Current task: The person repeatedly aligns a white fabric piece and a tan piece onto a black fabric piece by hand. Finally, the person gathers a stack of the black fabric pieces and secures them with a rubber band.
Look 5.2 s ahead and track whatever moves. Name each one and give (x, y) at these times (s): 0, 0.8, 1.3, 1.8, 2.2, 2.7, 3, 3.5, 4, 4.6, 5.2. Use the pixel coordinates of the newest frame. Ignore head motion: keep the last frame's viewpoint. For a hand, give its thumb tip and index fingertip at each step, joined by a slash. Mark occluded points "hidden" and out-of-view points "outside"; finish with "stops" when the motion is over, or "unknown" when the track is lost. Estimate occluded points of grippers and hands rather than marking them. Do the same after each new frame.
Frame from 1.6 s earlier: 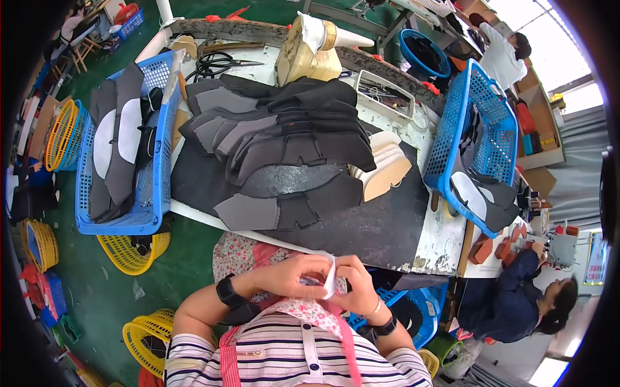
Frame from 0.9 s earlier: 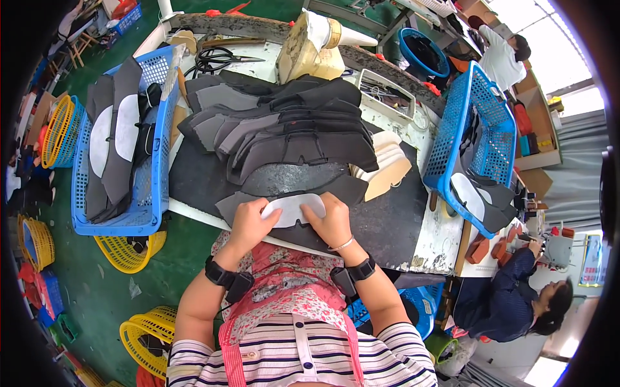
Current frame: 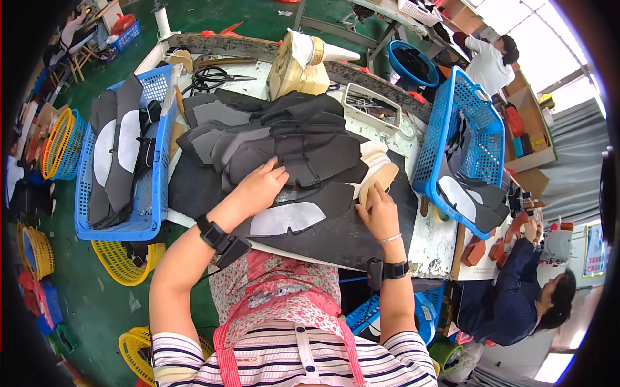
white notched fabric piece: hidden hidden hidden hidden hidden (368, 236) (360, 231) (341, 242) (349, 244) (358, 264) (379, 254)
thin stack of tan pieces: (379, 182) (357, 227) hidden hidden hidden hidden hidden (375, 228) stops
black and grey fabric piece: (295, 162) (289, 214) stops
left hand: (274, 188)/(283, 173) (342, 257)/(340, 258) (350, 249)/(349, 247) (353, 236)/(348, 244) (363, 235)/(355, 232) (351, 234)/(348, 234) (342, 234)/(339, 237) (322, 248)/(331, 246) (311, 249)/(327, 243) (352, 271)/(351, 270) (358, 257)/(345, 257)
right hand: (361, 208)/(372, 190) (346, 256)/(345, 248) (354, 247)/(350, 245) (428, 229)/(426, 221) (406, 242)/(404, 236) (437, 245)/(433, 241) (379, 280)/(378, 276) (355, 251)/(355, 243) (380, 251)/(378, 249) (351, 277)/(355, 269) (380, 264)/(383, 256)

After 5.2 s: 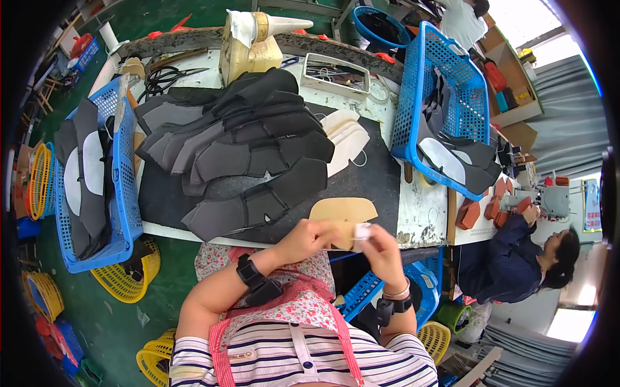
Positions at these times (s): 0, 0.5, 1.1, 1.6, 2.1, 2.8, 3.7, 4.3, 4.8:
white notched fabric piece: (361, 233) (310, 211) (256, 207) (265, 213) (265, 213) hidden hidden hidden hidden
white notched fabric piece: hidden hidden hidden hidden hidden hidden hidden (283, 258) (254, 209)
black and grey fabric piece: (264, 156) (264, 156) (264, 156) (265, 152) (264, 148) (266, 201) stops
left hand: (340, 238)/(327, 238) (283, 222)/(281, 223) (244, 207)/(233, 216) (271, 165)/(268, 158) (266, 153)/(266, 140) (308, 224)/(303, 210) (313, 233)/(310, 234) (287, 257)/(293, 253) (265, 214)/(256, 215)
right hand: (366, 242)/(368, 233) (334, 211)/(321, 194) (273, 199)/(288, 197) (320, 200)/(323, 194) (321, 210)/(320, 197) (324, 222)/(322, 213) (316, 234)/(314, 226) (336, 270)/(335, 258) (282, 202)/(288, 197)

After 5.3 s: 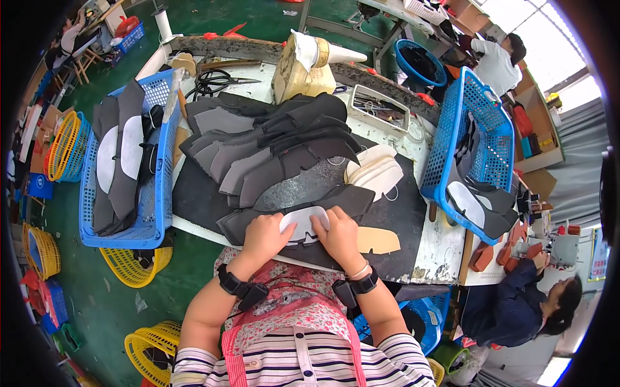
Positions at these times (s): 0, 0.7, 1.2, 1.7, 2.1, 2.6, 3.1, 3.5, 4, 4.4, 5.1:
white notched fabric piece: (304, 223) (300, 238) stops
thin stack of tan pieces: (376, 240) (369, 242) (376, 240) (371, 240) (371, 240) (372, 240) (375, 250) (375, 254) (373, 244) stops
black and grey fabric piece: (298, 161) (291, 162) (304, 228) (306, 223) (305, 213) stops
left hand: (295, 225)/(281, 227) (279, 178)/(284, 160) (302, 229)/(300, 219) (298, 219)/(295, 216) (305, 252)/(300, 249) (338, 263)/(332, 264) (350, 259)/(348, 269) (350, 266)/(345, 272) (340, 257)/(329, 257) (338, 269)/(339, 267) (325, 290)/(326, 265)
right hand: (315, 219)/(325, 219) (343, 248)/(355, 231) (343, 245)/(351, 237) (329, 252)/(334, 242) (312, 242)/(308, 230) (342, 250)/(345, 238) (353, 267)/(355, 260) (354, 267)/(356, 263) (424, 269)/(426, 266) (372, 265)/(370, 260) (335, 265)/(341, 252)

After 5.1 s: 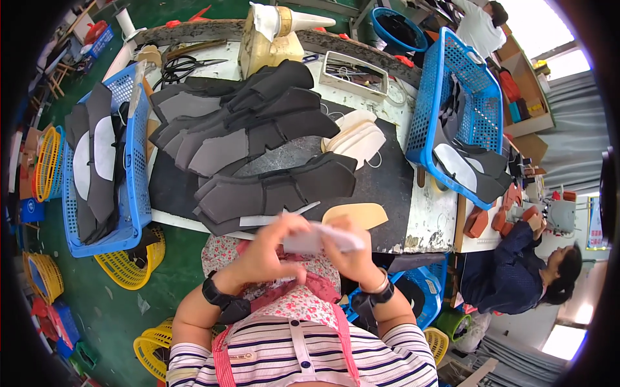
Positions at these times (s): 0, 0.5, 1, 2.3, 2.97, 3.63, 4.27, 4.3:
white notched fabric piece: (320, 239) (282, 195) (288, 194) hidden hidden hidden hidden hidden
left hand: (309, 269)/(309, 242) (268, 196)/(255, 202) (259, 183)/(249, 181) (338, 229)/(334, 231) (332, 225)/(328, 224) (353, 239)/(353, 231) (311, 270)/(317, 261) (311, 273)/(320, 261)
right hand: (319, 241)/(324, 227) (294, 192)/(302, 189) (325, 199)/(342, 195) (334, 242)/(338, 226) (339, 223)/(335, 218) (349, 236)/(350, 228) (322, 274)/(327, 262) (320, 269)/(326, 258)

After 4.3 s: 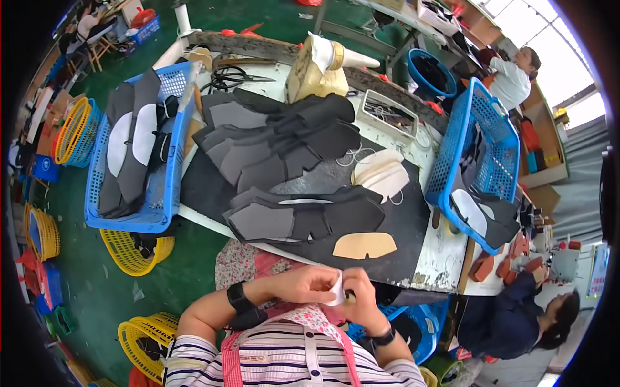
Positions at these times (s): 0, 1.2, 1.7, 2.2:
white notched fabric piece: (335, 289) (310, 225) (310, 225) hidden
black and grey fabric piece: (298, 160) (302, 158) (291, 152) (307, 224)
left hand: (326, 293)/(335, 284) (288, 192)/(284, 177) (290, 174)/(299, 155) (328, 260)/(327, 251)
right hand: (333, 292)/(340, 282) (349, 237)/(364, 232) (342, 257)/(349, 247) (341, 261)/(343, 253)

